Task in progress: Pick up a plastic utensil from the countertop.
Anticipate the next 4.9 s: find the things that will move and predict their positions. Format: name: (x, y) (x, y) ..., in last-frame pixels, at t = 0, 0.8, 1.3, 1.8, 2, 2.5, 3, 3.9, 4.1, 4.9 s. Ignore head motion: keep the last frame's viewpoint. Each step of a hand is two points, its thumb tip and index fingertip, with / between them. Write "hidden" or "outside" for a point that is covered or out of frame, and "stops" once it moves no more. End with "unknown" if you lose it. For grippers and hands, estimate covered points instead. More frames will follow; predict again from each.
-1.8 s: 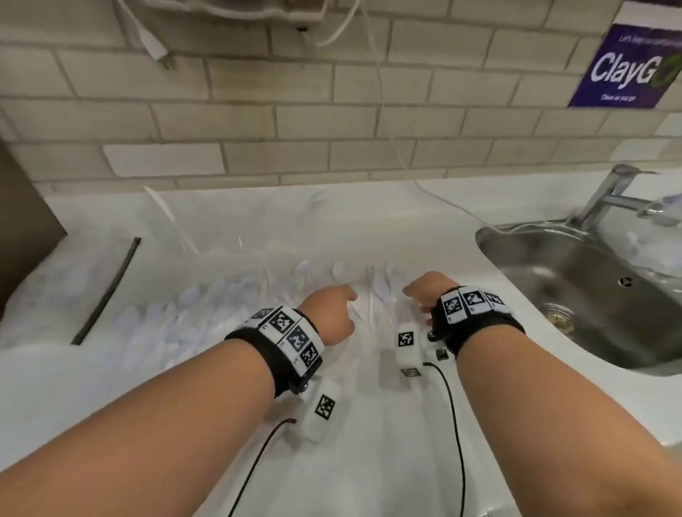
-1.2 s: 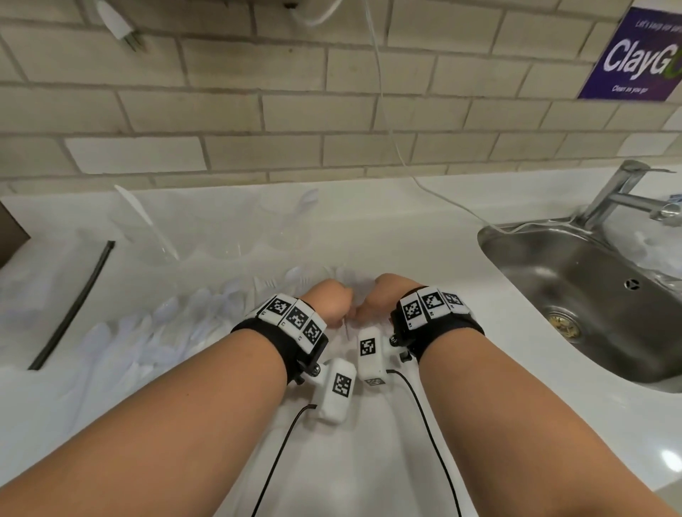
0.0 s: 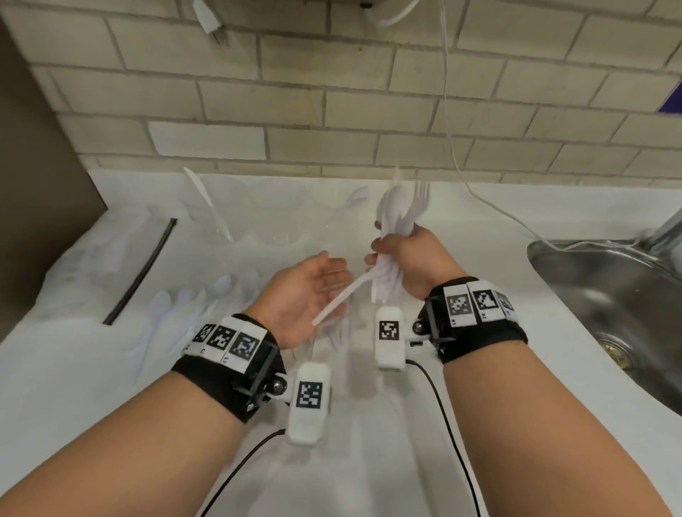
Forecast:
bunch of white plastic utensils: (394, 235) (293, 205) (287, 225) (264, 178) (255, 189) (254, 202) (215, 210) (206, 238) (218, 249) (212, 251)
few white plastic knives: hidden hidden hidden hidden hidden hidden hidden hidden (244, 156) (214, 188)
left hand: (329, 256)/(352, 270) (249, 252)/(276, 266) (230, 225)/(250, 231) (250, 246)/(285, 268) (241, 236)/(273, 246) (224, 228)/(261, 226) (252, 210)/(256, 222) (234, 244)/(244, 248) (244, 254)/(258, 263) (241, 254)/(248, 246)
right hand: (373, 245)/(374, 229) (278, 224)/(287, 203) (270, 240)/(278, 221) (240, 196)/(245, 180) (229, 212)/(237, 202) (228, 228)/(235, 206) (210, 274)/(207, 257) (219, 184)/(217, 187) (269, 120)/(261, 127) (212, 195)/(218, 205)

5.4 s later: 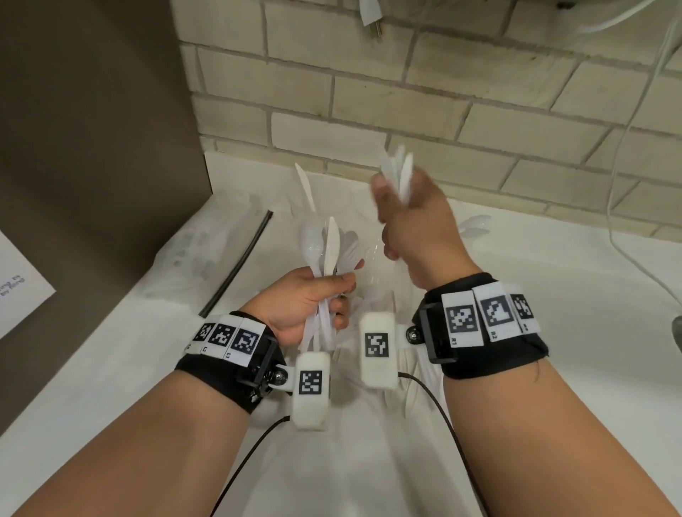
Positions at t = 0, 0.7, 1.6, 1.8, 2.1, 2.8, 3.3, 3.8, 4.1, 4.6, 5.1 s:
bunch of white plastic utensils: (320, 277) (322, 277) (269, 246) (274, 249) (286, 247) (331, 254) (333, 261) (343, 263) (346, 253) (349, 250) (355, 252)
few white plastic knives: (400, 179) (370, 216) (350, 130) (342, 163) (332, 194) stops
few white plastic forks: hidden hidden hidden hidden hidden (351, 231) (374, 250) (390, 224) (390, 235) (386, 227) (389, 220)
left hand: (355, 281)/(364, 273) (360, 290)/(350, 290) (293, 233)/(288, 240) (297, 236)/(291, 243) (309, 236)/(301, 243) (353, 246)/(363, 261) (353, 248)/(367, 255) (361, 257)/(359, 264) (366, 258)/(349, 264) stops
right hand: (377, 172)/(379, 179) (339, 229)/(352, 237) (328, 132)/(327, 126) (307, 155)/(324, 149) (321, 151)/(339, 131) (356, 221)/(360, 218) (398, 222)/(399, 222) (379, 220)/(385, 210) (353, 243)/(365, 231) (363, 229)/(367, 239) (372, 222)/(375, 234)

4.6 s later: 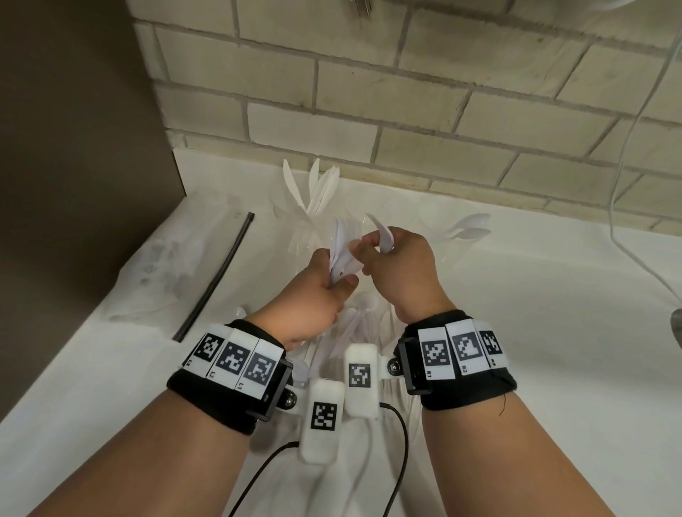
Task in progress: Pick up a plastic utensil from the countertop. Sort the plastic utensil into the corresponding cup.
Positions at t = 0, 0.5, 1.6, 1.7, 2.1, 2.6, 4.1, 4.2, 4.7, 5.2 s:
bunch of white plastic utensils: (341, 261) (348, 263) (327, 233) (327, 231) (330, 238) (348, 244) (489, 189) (502, 175) (454, 226) (454, 226)
few white plastic forks: (382, 235) (384, 226) (426, 143) (414, 145) (383, 199) hidden (378, 222) stops
left hand: (355, 269)/(345, 272) (360, 272)/(347, 274) (327, 252)/(330, 272) (326, 254)/(328, 276) (329, 258)/(336, 272) (347, 256)/(355, 268) (339, 290)/(342, 269) (351, 313)/(351, 284) (349, 346)/(353, 314) (359, 363)/(370, 325)
right hand: (356, 236)/(361, 248) (366, 228)/(369, 242) (437, 122)/(436, 101) (422, 129)/(421, 109) (384, 167)/(389, 156) (360, 242)/(356, 231) (531, 167)/(519, 143) (545, 151)/(535, 128) (485, 180)/(496, 157) (438, 381)/(463, 389)

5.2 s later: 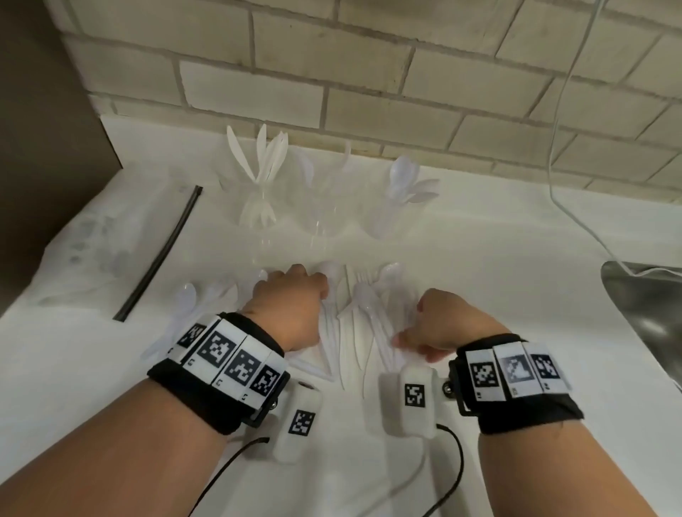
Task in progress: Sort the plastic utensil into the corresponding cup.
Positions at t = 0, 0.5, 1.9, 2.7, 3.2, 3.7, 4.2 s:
bunch of white plastic spoons and forks: (357, 314) (351, 290) (346, 278) (323, 269) (367, 186) (347, 193) (327, 218)
left hand: (314, 328)/(325, 291) (326, 304)/(349, 302) (311, 237)/(300, 239) (261, 183)/(318, 204) (291, 223)/(348, 272) (288, 225)/(343, 250) (360, 251)/(352, 231)
right hand: (390, 338)/(415, 343) (325, 314)/(367, 315) (351, 315)/(355, 309) (315, 302)/(317, 284) (320, 201)/(341, 164) (302, 232)/(310, 220) (296, 259)/(291, 228)

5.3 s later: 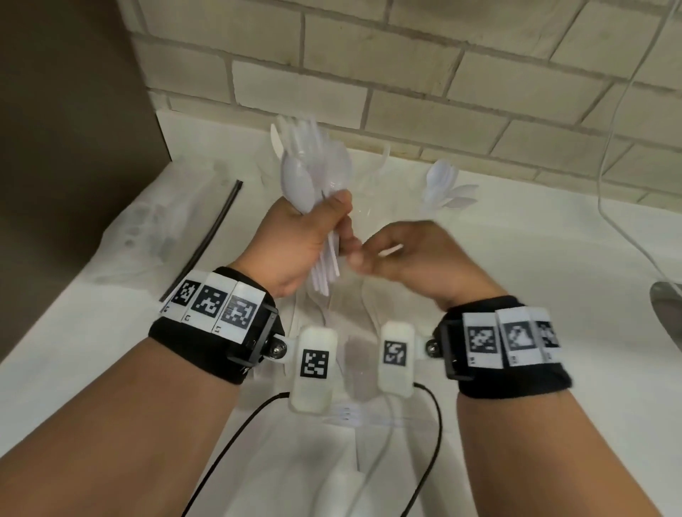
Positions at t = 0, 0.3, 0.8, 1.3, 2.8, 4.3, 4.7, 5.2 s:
bunch of white plastic spoons and forks: (314, 192) (348, 208) (353, 213) (357, 220) (345, 233) (278, 210) (312, 221) (315, 243)
white plastic knife: hidden hidden (423, 152) (402, 172) (411, 148) (284, 141) stops
left hand: (348, 195)/(350, 219) (369, 225)/(349, 213) (361, 240)/(340, 226) (367, 242)/(354, 218) (369, 251)/(376, 237) (298, 214)/(314, 211) (343, 232)/(350, 222) (343, 251)/(365, 244)
right hand: (340, 260)/(355, 249) (368, 180)/(385, 183) (447, 116)/(453, 135) (369, 194)/(372, 186) (384, 133)/(383, 152) (302, 105)/(300, 102) (325, 166)/(329, 180) (381, 120)/(389, 102)

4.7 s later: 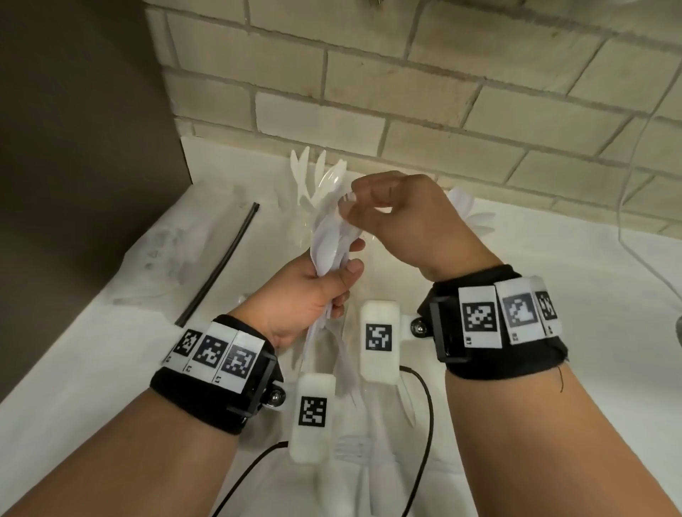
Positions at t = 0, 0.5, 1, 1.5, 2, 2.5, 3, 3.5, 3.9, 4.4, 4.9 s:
bunch of white plastic spoons and forks: (330, 250) (333, 274) (338, 278) (329, 284) (326, 275) (328, 265) (312, 251) (305, 252) (304, 251) (314, 256) (341, 283)
small bunch of white plastic forks: hidden (445, 164) (397, 206) (466, 161) (384, 213) (383, 219) (425, 119) (409, 120) (414, 130) (375, 194) (375, 194)
left hand: (361, 263)/(368, 253) (361, 282)/(383, 276) (362, 303)/(382, 312) (361, 297)/(379, 290) (348, 242)/(359, 264) (342, 236)/(351, 262) (324, 226)/(336, 256) (315, 230)/(331, 260) (315, 232)/(331, 260) (328, 235)/(343, 265) (345, 237)/(384, 285)
right hand: (346, 199)/(349, 211) (402, 155)/(410, 138) (361, 205)/(355, 215) (463, 125)/(470, 108) (345, 229)/(353, 216) (358, 225)/(359, 228) (417, 119)/(416, 95) (399, 117)/(403, 102) (399, 132)/(406, 118) (389, 148)/(411, 136) (354, 228)/(344, 221)

